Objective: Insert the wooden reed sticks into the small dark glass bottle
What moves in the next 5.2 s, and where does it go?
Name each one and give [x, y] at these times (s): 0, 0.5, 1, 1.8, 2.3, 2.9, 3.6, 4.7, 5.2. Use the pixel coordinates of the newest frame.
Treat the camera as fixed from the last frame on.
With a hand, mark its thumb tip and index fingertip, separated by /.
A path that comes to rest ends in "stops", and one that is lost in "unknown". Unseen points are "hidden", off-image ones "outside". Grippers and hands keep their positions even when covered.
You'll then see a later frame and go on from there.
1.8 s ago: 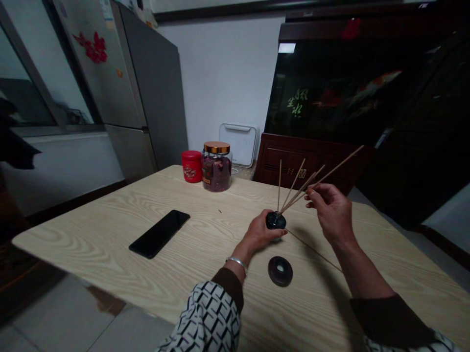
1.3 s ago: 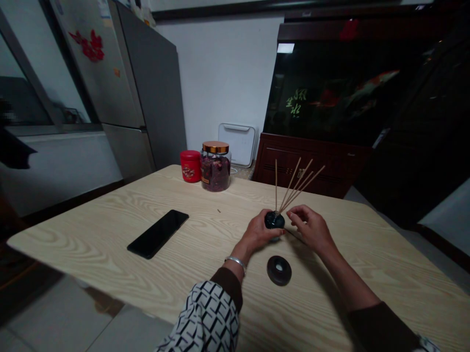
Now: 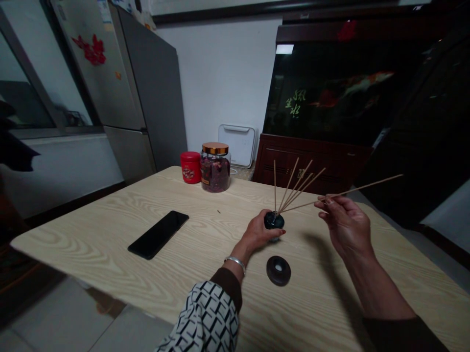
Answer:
small dark glass bottle: [274, 224] [274, 224] [274, 223] [278, 208] [278, 208] [278, 208] [278, 208] [273, 234] [271, 233]
bunch of wooden reed sticks: hidden hidden [293, 175] [293, 175] [293, 175] [293, 175] [293, 175] [343, 163] [325, 258]
wooden reed stick: [341, 194] [299, 185] hidden hidden hidden hidden hidden hidden hidden
left hand: [284, 232]/[275, 215] [285, 232]/[275, 215] [282, 242]/[265, 204] [271, 231]/[270, 231] unknown
right hand: [325, 199]/[328, 199] [288, 197]/[290, 200] [271, 228]/[275, 216] [292, 232]/[300, 245] unknown

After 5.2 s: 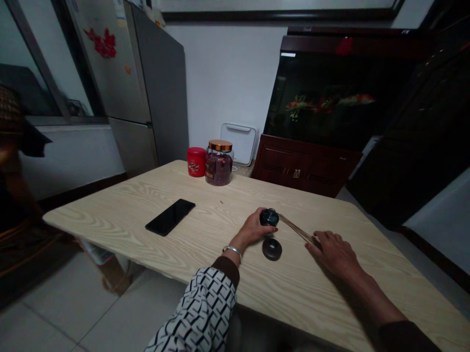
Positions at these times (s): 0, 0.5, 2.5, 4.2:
round dark lid: [272, 248] [282, 245] [261, 234] [271, 204]
right hand: [309, 243]/[313, 242] [278, 251]/[277, 235] [255, 232]/[256, 230] [262, 204]/[278, 203]

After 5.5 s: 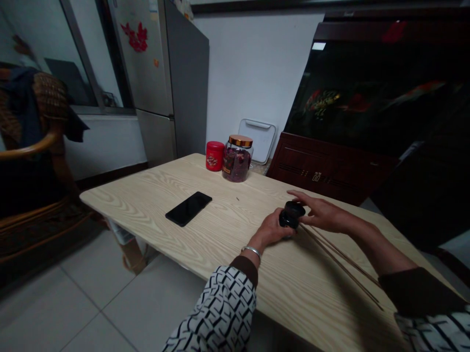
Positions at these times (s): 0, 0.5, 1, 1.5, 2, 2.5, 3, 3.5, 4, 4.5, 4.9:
round dark lid: [295, 208] [295, 210] [295, 209] [301, 210] [301, 210] [301, 210] [294, 205] [293, 206] [297, 203] [319, 230] [305, 247]
left hand: [295, 233]/[290, 214] [295, 233]/[290, 216] [296, 235]/[287, 210] [313, 185]/[286, 197] [315, 131]/[299, 176] [292, 161]/[280, 192] [299, 233]/[294, 219] [296, 231]/[292, 215] stops
right hand: [293, 216]/[290, 190] [291, 214]/[288, 204] [291, 213]/[289, 200] unknown

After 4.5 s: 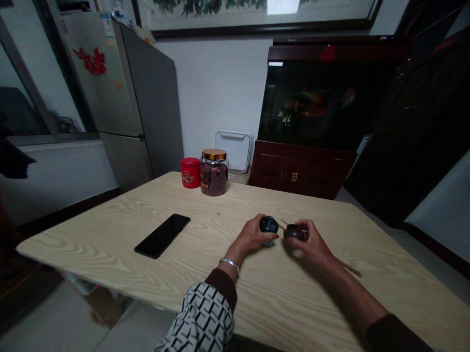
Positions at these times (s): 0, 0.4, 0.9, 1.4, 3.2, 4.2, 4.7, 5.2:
round dark lid: [295, 233] [286, 252] stops
wooden reed stick: hidden hidden [316, 243] [316, 187] [270, 187] stops
wooden reed stick: hidden hidden hidden hidden [303, 223] [283, 193] stops
right hand: [288, 235]/[296, 222] [295, 248]/[300, 238] [313, 249]/[314, 253] [311, 191]/[313, 188] [302, 218]/[304, 219] [284, 193]/[286, 195] [298, 239]/[296, 238] [297, 229]/[300, 229]

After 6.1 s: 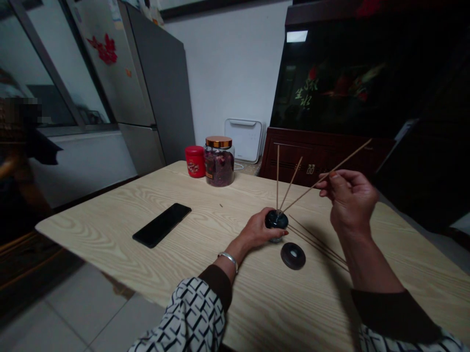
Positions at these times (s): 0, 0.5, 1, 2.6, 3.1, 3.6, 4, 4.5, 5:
wooden reed stick: [326, 176] [296, 181] [296, 181] hidden hidden hidden hidden hidden hidden
wooden reed stick: hidden [323, 245] hidden [292, 180] [292, 180] [292, 180] [292, 180] hidden hidden
wooden reed stick: hidden hidden hidden [326, 252] [319, 247] [336, 213] [355, 174] [314, 179] [295, 182]
right hand: [331, 172]/[334, 176] [297, 199]/[301, 202] unknown

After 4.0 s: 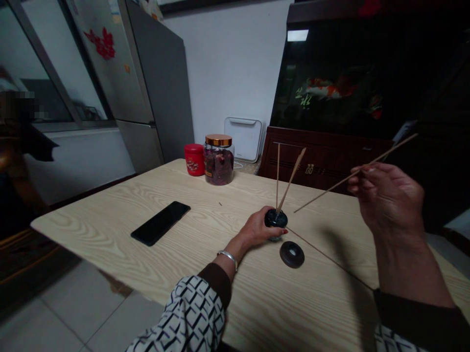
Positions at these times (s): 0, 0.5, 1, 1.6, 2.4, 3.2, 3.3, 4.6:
small dark glass bottle: [276, 222] [276, 223] [276, 222] [276, 222] [276, 223] [276, 223] [275, 222] [279, 201]
wooden reed stick: [355, 173] [314, 179] [295, 181] [295, 181] [295, 181] hidden hidden hidden
wooden reed stick: [327, 256] [327, 256] [327, 256] [320, 248] [338, 170] [294, 179] [294, 179] hidden
left hand: [287, 233]/[279, 214] [287, 233]/[279, 213] [287, 233]/[278, 213] [288, 233]/[279, 213] [287, 233]/[279, 213] [286, 233]/[278, 214] [286, 233]/[278, 214] [271, 219]/[274, 207]
right hand: [359, 169]/[366, 170] [314, 177]/[319, 176] [292, 211]/[295, 214] [311, 238]/[309, 238] [334, 172]/[338, 169] [281, 208]/[285, 206] [280, 215]/[284, 209] [300, 214]/[291, 203]

